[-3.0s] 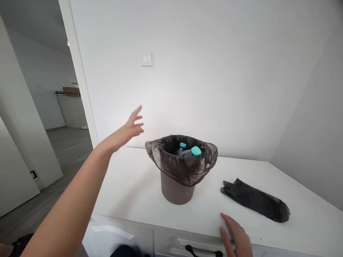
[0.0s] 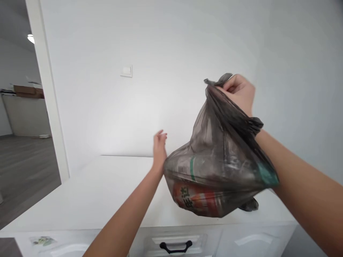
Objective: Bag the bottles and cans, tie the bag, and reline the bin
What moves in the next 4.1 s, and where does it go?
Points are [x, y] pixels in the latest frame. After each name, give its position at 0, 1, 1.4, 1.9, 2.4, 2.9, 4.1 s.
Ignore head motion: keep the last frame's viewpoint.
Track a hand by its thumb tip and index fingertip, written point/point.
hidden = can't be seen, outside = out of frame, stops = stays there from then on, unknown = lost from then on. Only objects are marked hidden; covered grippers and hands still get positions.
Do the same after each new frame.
translucent black bin liner: [220, 157] [159, 171] [160, 177] [158, 178] [161, 177] [157, 180] [157, 189]
left hand: [167, 134]/[168, 130] [132, 136]/[134, 139] [140, 149]/[137, 140] [127, 137]/[125, 139] [146, 146]/[147, 141] [139, 163]/[145, 150] [101, 168]/[115, 166]
right hand: [213, 87]/[226, 90] [161, 148]/[162, 140] [162, 154]/[166, 156] [161, 165]/[164, 161] [176, 154]/[175, 156] [176, 179]/[181, 168] [197, 188]/[206, 191]

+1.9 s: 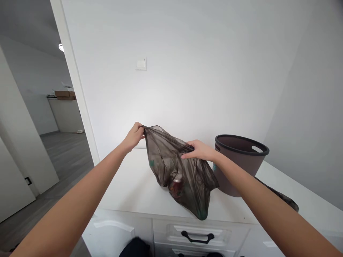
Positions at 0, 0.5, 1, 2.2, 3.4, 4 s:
translucent black bin liner: [178, 168] [180, 168] [177, 171] [178, 179] [171, 188] [175, 185]
left hand: [145, 128]/[144, 130] [165, 137]/[165, 132] [158, 154]/[163, 141] [124, 157]/[136, 156] [171, 151]/[170, 153] [167, 150]/[168, 157]
right hand: [181, 156]/[183, 152] [195, 145]/[193, 147] [196, 171]/[200, 159] [219, 181]/[229, 185] [162, 158]/[164, 160] [185, 148]/[178, 151]

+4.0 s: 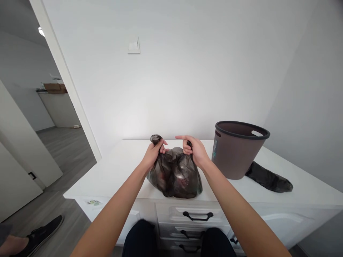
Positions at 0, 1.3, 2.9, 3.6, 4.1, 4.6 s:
translucent black bin liner: [175, 172] [176, 173] [174, 176] stops
left hand: [166, 139]/[166, 146] [181, 142]/[183, 145] [179, 139]/[180, 147] [172, 146]/[173, 145] [172, 149]/[174, 148] [163, 149]/[167, 154]
right hand: [183, 136]/[176, 139] [175, 142]/[171, 142] [176, 154]/[174, 147] [174, 153]/[168, 149] [176, 152]/[176, 147] [188, 151]/[190, 150]

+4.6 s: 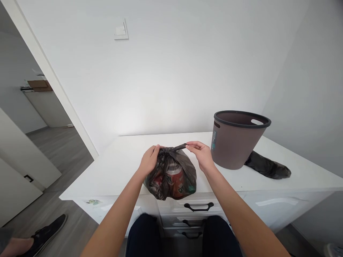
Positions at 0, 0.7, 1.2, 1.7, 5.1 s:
translucent black bin liner: [171, 173] [173, 173] [174, 174] [173, 174] [176, 179]
left hand: [159, 144]/[164, 149] [160, 153]/[161, 159] [162, 149]/[163, 151] [160, 149]/[159, 151] [170, 139]/[174, 139]
right hand: [185, 145]/[187, 144] [192, 147]/[194, 145] [188, 152]/[189, 150] [189, 152]/[188, 151] [168, 152]/[168, 151]

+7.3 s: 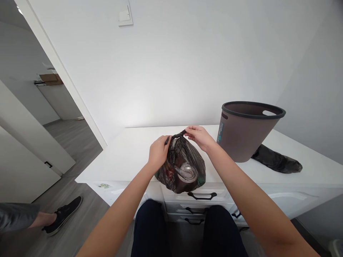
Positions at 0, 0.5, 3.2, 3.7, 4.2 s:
translucent black bin liner: [181, 166] [178, 162] [297, 146] stops
folded black trash bag: [277, 160] [277, 160] [261, 155] [270, 175] [188, 188]
left hand: [171, 138]/[174, 139] [158, 147]/[163, 149] unknown
right hand: [181, 129]/[186, 131] [199, 134]/[205, 140] [274, 138]/[274, 136] [274, 185]/[273, 183] [216, 192]/[204, 187]

